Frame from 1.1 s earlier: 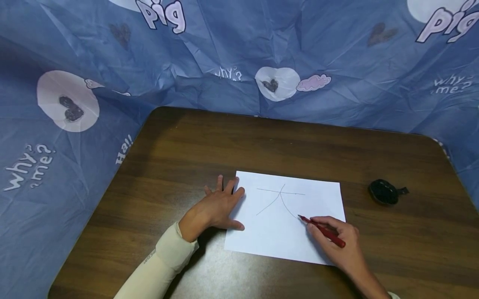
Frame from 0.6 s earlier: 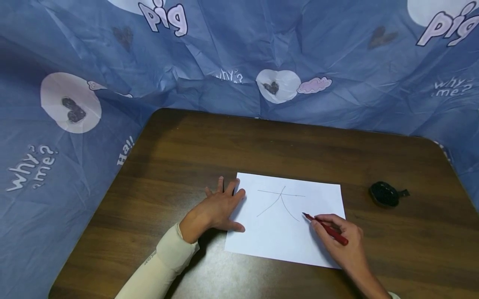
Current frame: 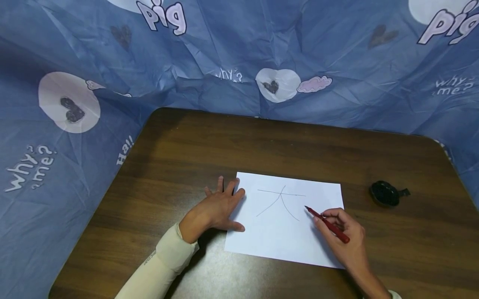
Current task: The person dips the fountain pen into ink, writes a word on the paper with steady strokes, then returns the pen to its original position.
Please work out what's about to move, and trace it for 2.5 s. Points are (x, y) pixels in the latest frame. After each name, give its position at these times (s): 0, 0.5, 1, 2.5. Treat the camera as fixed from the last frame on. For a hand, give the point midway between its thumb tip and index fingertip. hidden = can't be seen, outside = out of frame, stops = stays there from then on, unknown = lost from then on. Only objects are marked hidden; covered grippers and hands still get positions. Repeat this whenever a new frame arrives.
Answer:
red fountain pen: (329, 225) (332, 220) (355, 216) (412, 196)
right hand: (312, 213) (317, 211) (340, 208) (406, 205)

